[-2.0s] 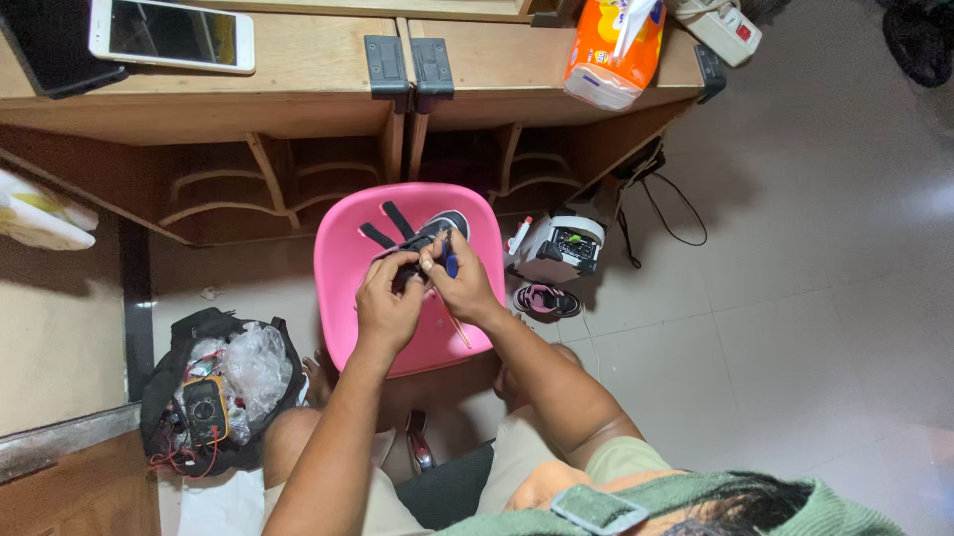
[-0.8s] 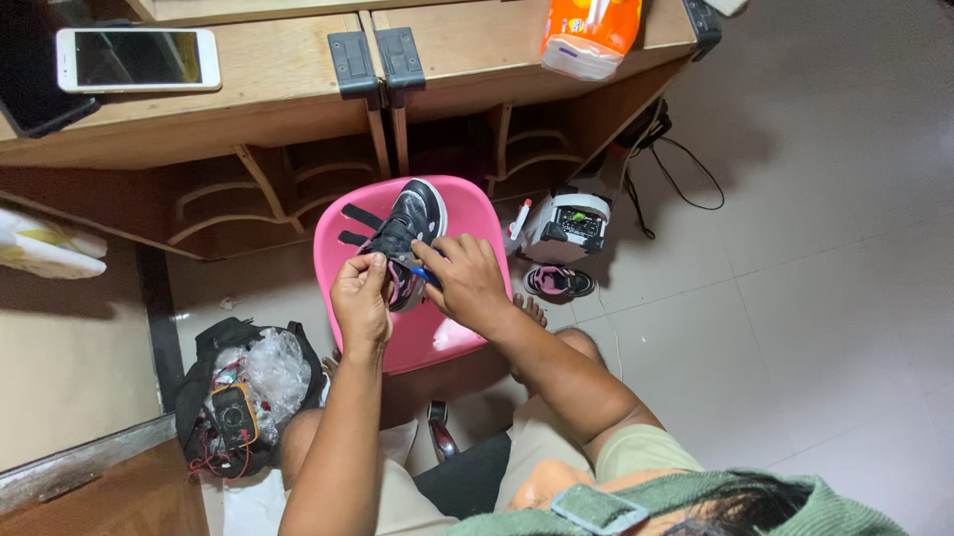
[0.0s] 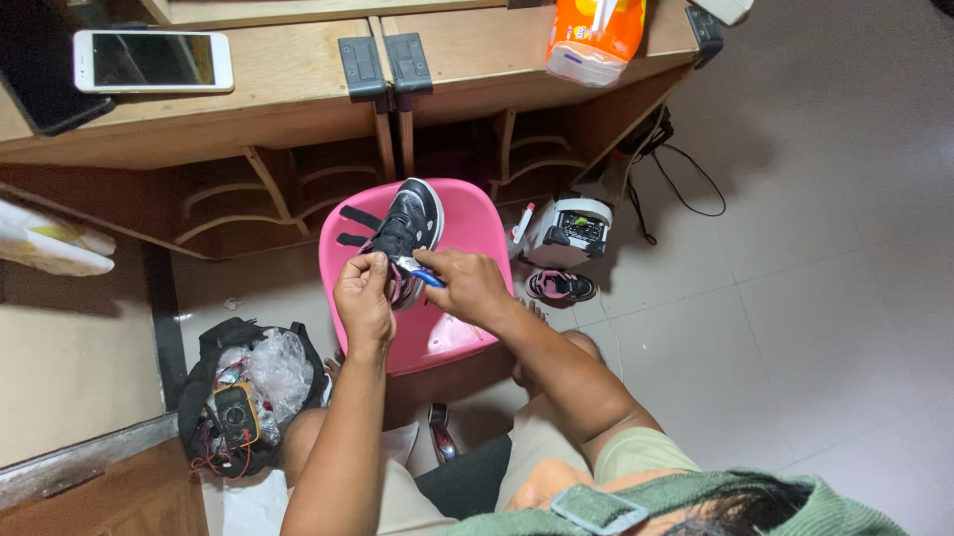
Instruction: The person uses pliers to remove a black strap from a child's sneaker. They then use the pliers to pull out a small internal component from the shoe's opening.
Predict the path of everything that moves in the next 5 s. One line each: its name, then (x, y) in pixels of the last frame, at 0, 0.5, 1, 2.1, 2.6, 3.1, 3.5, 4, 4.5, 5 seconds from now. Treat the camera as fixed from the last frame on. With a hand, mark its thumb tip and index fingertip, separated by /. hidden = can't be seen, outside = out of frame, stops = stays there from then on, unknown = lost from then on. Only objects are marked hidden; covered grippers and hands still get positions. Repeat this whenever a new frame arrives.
black child's sneaker with velcro straps: (405, 234) (381, 226) (408, 224) (401, 211) (409, 212) (406, 213) (397, 218) (389, 213) stops
blue-handled pliers: (422, 272) (429, 270) (447, 252) (453, 253) (441, 263) (449, 251) (438, 256) (428, 263) stops
left hand: (379, 255)/(378, 255) (350, 257)/(350, 256) (361, 262)/(388, 278) (403, 269)/(371, 241) (422, 275)/(401, 248) (416, 271)/(393, 249) (391, 261)/(386, 259) (370, 257)/(368, 253) stops
right hand: (426, 287)/(417, 252) (433, 283)/(417, 251) (423, 258)/(436, 235) (433, 255)/(439, 236) (421, 261)/(433, 244) (431, 254)/(439, 237) (433, 270)/(430, 225) (434, 278)/(424, 237) (427, 279)/(421, 237) (423, 279)/(414, 248)

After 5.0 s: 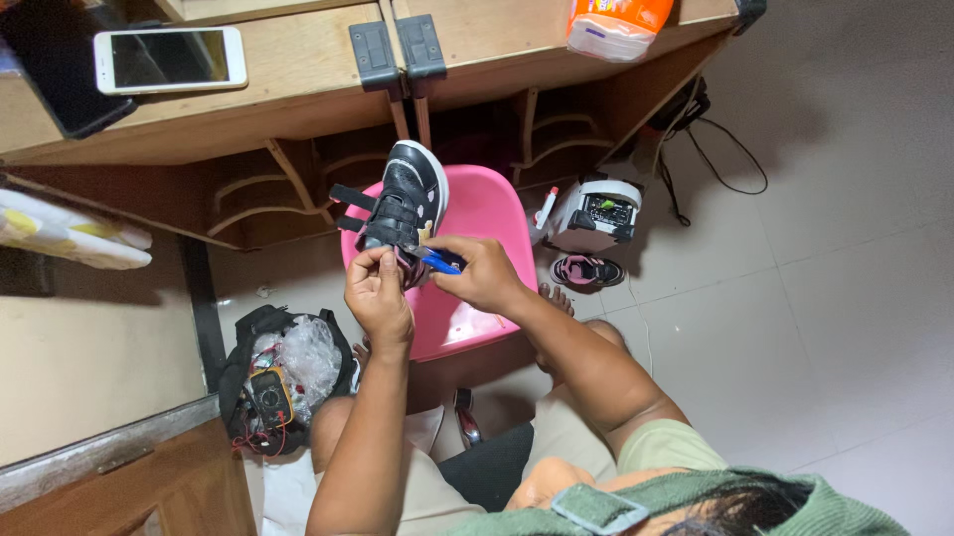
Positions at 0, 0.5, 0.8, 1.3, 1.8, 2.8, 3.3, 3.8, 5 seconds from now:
black child's sneaker with velcro straps: (402, 205) (389, 208) (396, 207) (418, 224) (458, 220) (432, 222) (427, 214) (422, 214) (398, 206)
blue-handled pliers: (437, 259) (448, 253) (444, 256) (468, 241) (524, 203) (491, 235) (473, 250) (488, 238) (447, 263)
left hand: (388, 254)/(385, 250) (379, 253)/(365, 247) (408, 257)/(393, 245) (389, 250)/(392, 252) (384, 259)/(395, 265) (394, 253)/(419, 244) (399, 258)/(423, 253) (389, 257)/(414, 244) (402, 258)/(425, 259)
right hand: (436, 275)/(426, 243) (440, 274)/(431, 248) (439, 271)/(443, 234) (471, 252)/(467, 220) (494, 200)/(519, 195) (465, 232)/(470, 219) (448, 255)/(450, 228) (457, 248)/(468, 229) (446, 272)/(434, 236)

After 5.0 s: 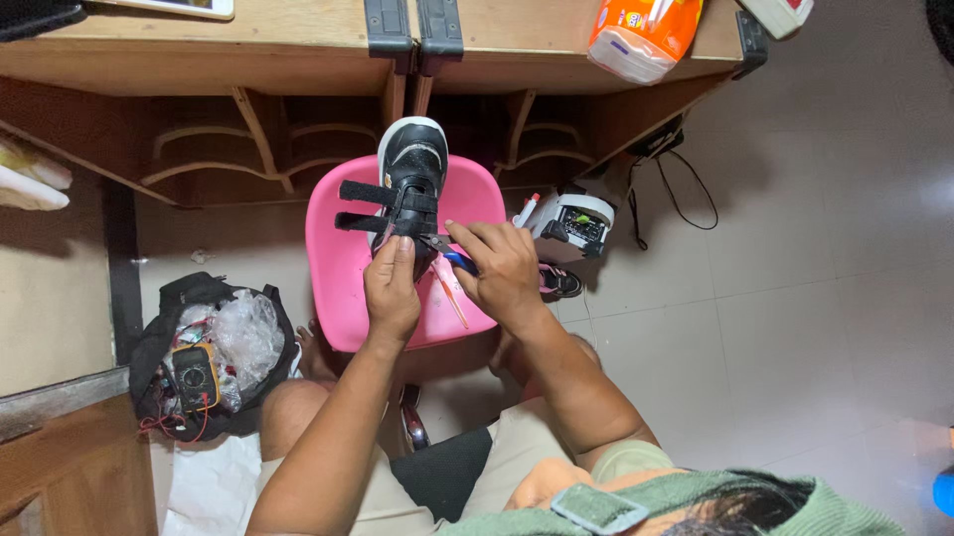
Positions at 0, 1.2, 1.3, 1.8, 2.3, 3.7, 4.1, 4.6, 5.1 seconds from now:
black child's sneaker with velcro straps: (410, 186) (421, 194) (422, 196) (436, 197) (435, 207) (400, 191) (416, 190) (417, 198) (415, 199)
blue-handled pliers: (455, 256) (470, 246) (485, 237) (457, 257) (516, 214) (452, 262) stops
left hand: (404, 242)/(427, 247) (391, 234)/(410, 239) (386, 233)/(406, 236) (418, 247)/(437, 249) (400, 241)/(419, 233) (416, 248)/(414, 245) (415, 245)/(417, 239) (406, 245)/(409, 238) (397, 243)/(400, 229)
right hand: (450, 266)/(448, 225) (459, 261)/(460, 227) (464, 250)/(468, 218) (451, 259)/(450, 233) (489, 224)/(501, 209) (444, 272)/(449, 237) stops

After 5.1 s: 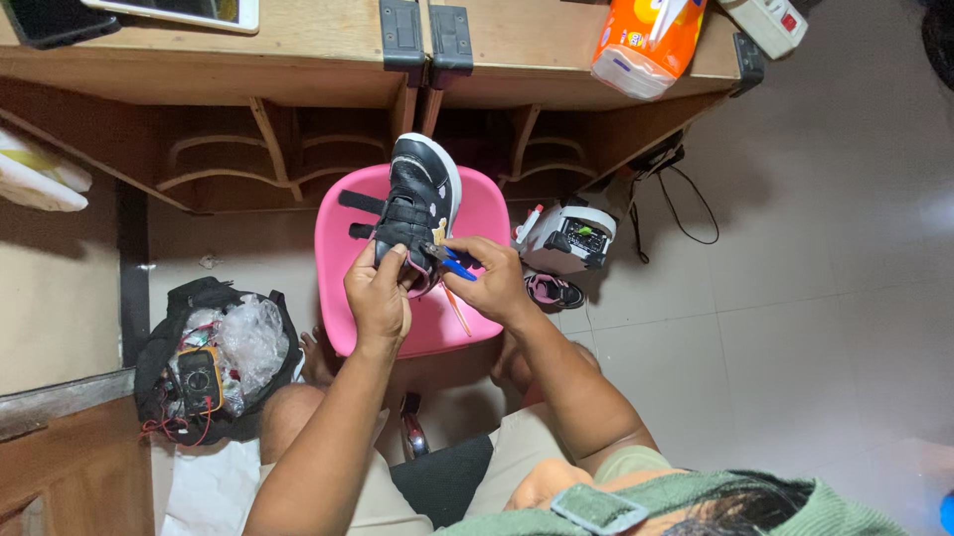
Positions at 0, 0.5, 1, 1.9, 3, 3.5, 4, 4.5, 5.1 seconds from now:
black child's sneaker with velcro straps: (416, 205) (408, 196) (419, 198) (435, 207) (446, 209) (442, 213) (417, 206) (422, 206) (427, 207)
blue-handled pliers: (452, 261) (452, 265) (452, 265) (463, 256) (483, 245) (494, 237) (459, 259) (459, 259) (476, 246)
left hand: (398, 248)/(401, 235) (413, 249)/(415, 250) (416, 250)/(417, 248) (435, 257)/(438, 256) (437, 255)/(440, 256) (432, 254)/(438, 251) (413, 245)/(419, 238) stops
right hand: (446, 273)/(445, 241) (447, 275)/(448, 240) (447, 272)/(447, 241) (444, 253)/(463, 237) (461, 259)/(477, 236) (473, 242)/(489, 223) (457, 265)/(452, 236) (454, 265)/(452, 239) (454, 249)/(466, 230)

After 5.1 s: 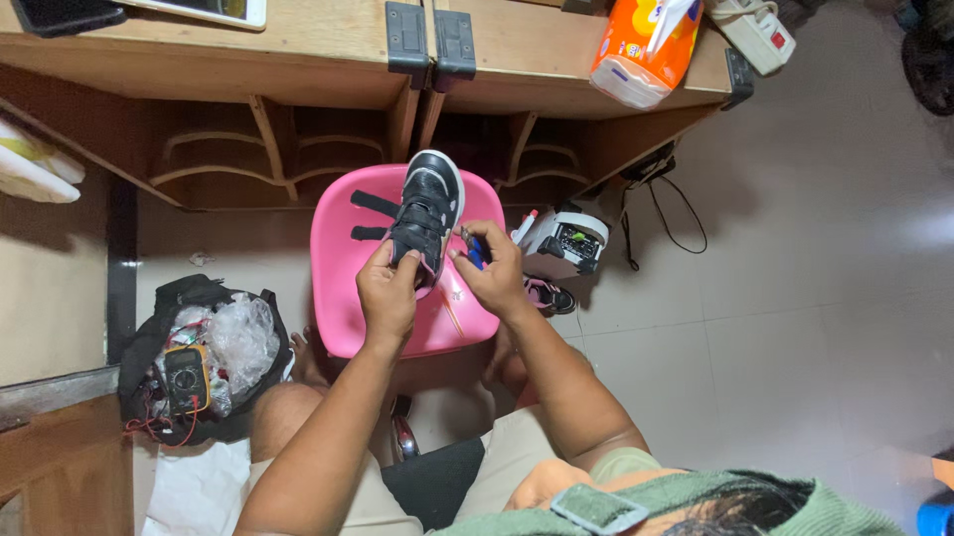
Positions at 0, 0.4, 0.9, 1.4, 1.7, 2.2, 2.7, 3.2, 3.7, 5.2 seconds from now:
black child's sneaker with velcro straps: (426, 210) (442, 206) (459, 217) (461, 236) (462, 239) (458, 232) (459, 232) (459, 228) (461, 225) (423, 217)
blue-handled pliers: (474, 250) (462, 268) (482, 249) (487, 249) (490, 247) (491, 256) (496, 252) (490, 271) (496, 273) (476, 272)
left hand: (416, 251)/(418, 242) (424, 258)/(426, 244) (446, 268)/(448, 248) (441, 276)/(445, 261) (442, 276)/(438, 262) (429, 267)/(436, 247) (431, 269)/(434, 251) (431, 275)/(429, 256) (435, 281)/(432, 266) (425, 266)/(419, 258)
right hand: (452, 252)/(465, 233) (435, 266)/(449, 245) (455, 251)/(470, 238) (459, 263)/(474, 241) (464, 263)/(478, 242) (471, 252)/(470, 233) (476, 251)/(485, 235) (463, 262)/(473, 244) (469, 263)/(485, 249) (454, 283)/(467, 262)

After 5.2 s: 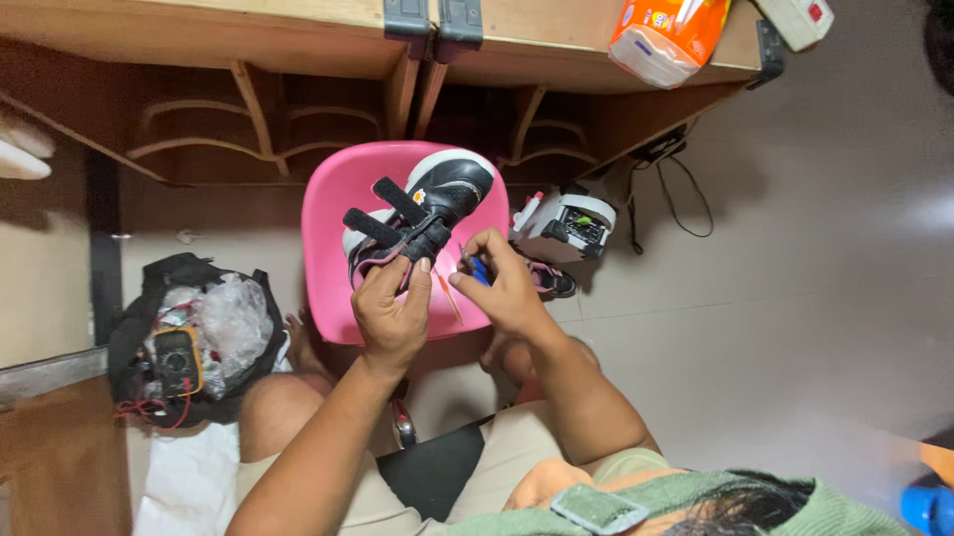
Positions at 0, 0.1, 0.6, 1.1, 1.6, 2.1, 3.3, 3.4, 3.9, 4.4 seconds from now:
black child's sneaker with velcro straps: (422, 210) (418, 210) (420, 209) (417, 219) (423, 223) (422, 237) stops
blue-handled pliers: (477, 268) (483, 263) (485, 279) (463, 285) (463, 283) (463, 287) (464, 283) (464, 280) (481, 273) (467, 284)
right hand: (453, 279)/(468, 257) (456, 287)/(462, 254) (476, 291)/(496, 231) (460, 292)/(462, 250) (462, 291)/(464, 253) (456, 299)/(455, 267) (456, 294)/(454, 261) (455, 295)/(451, 265) (467, 285)/(461, 257) (463, 288)/(459, 251)

